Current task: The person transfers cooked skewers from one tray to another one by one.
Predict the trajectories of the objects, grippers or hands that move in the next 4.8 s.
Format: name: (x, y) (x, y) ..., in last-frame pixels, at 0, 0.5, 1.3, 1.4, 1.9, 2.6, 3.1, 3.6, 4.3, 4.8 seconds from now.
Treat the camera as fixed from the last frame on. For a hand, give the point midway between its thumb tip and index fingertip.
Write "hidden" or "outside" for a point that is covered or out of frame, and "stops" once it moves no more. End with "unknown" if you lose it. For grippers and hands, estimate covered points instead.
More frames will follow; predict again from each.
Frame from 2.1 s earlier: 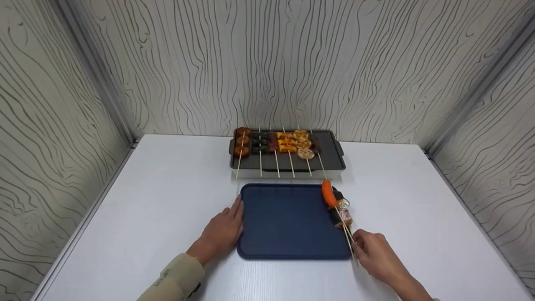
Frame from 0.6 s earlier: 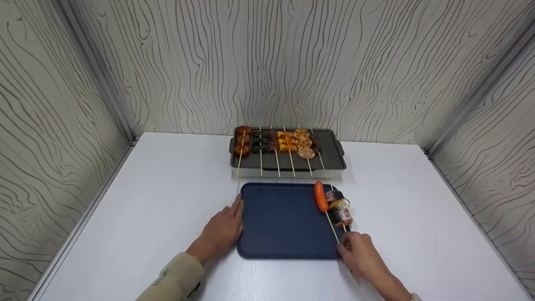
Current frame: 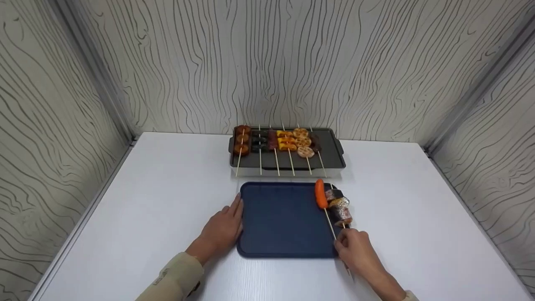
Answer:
right hand: (341, 251) (341, 252) (343, 244) (344, 242) (356, 227) (363, 197) (359, 180) (350, 173) (331, 174) (332, 174)

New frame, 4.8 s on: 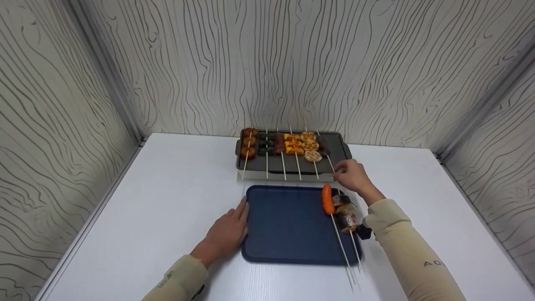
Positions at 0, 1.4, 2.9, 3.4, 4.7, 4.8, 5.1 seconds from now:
dark brown meat skewer: (324, 148) (350, 147) (362, 162) (361, 172) (340, 198) (340, 198) (336, 202)
right hand: (340, 179) (366, 185) (376, 208) (376, 220) (360, 248) (359, 249) (356, 253)

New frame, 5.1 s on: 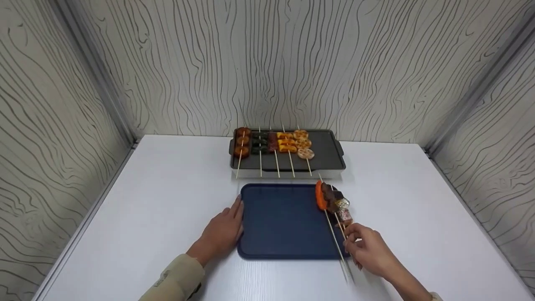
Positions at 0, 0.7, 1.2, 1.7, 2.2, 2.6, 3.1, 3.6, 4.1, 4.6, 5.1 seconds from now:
dark brown meat skewer: (329, 197) (318, 203) (315, 205) stops
right hand: (350, 247) (338, 251) (333, 252) (332, 254) (331, 254) (334, 247) (346, 223) (349, 201) (344, 183) (335, 176) (323, 172)

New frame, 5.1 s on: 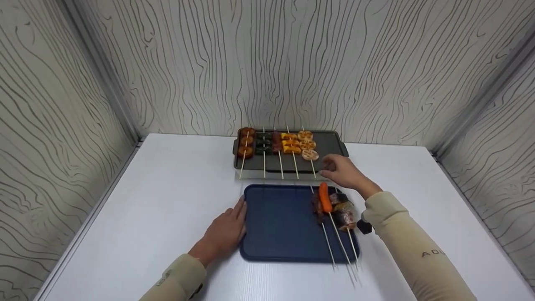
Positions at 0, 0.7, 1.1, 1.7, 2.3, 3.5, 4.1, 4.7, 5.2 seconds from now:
lotus root skewer: (308, 145) (310, 145) (322, 148) (332, 158) (339, 156) (341, 187) (324, 201) (316, 204) (312, 209)
right hand: (327, 174) (327, 172) (339, 176) (350, 189) (358, 193) (361, 235) (341, 248) (331, 253) (326, 257)

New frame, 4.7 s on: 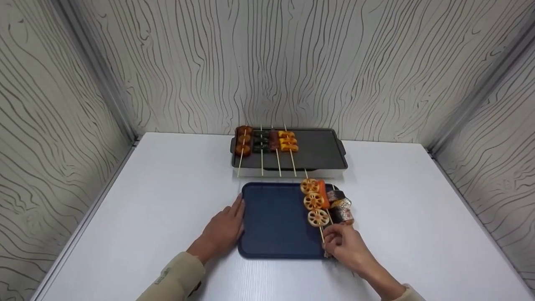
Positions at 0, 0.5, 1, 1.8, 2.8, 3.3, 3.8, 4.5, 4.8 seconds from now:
right hand: (329, 249) (324, 254) (320, 250) (317, 248) (335, 232) (362, 221) (356, 235) (353, 236) (352, 236)

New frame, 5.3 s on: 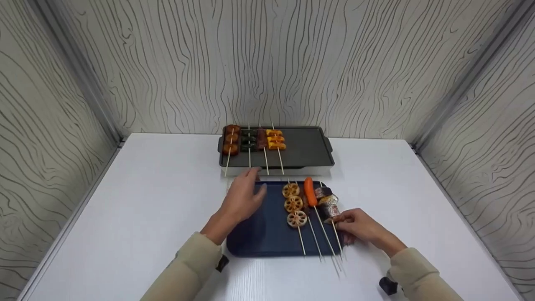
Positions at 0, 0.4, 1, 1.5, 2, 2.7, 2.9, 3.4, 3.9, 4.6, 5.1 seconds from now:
yellow rice cake skewer: (276, 140) (276, 140) (276, 140) (275, 139) (282, 129) (293, 140) (295, 152) (299, 188) (284, 197) (281, 205) (281, 205)
left hand: (273, 184) (288, 161) (291, 166) (290, 168) (292, 161) (302, 178) (303, 191) (308, 231) (294, 237) (292, 243) (292, 243)

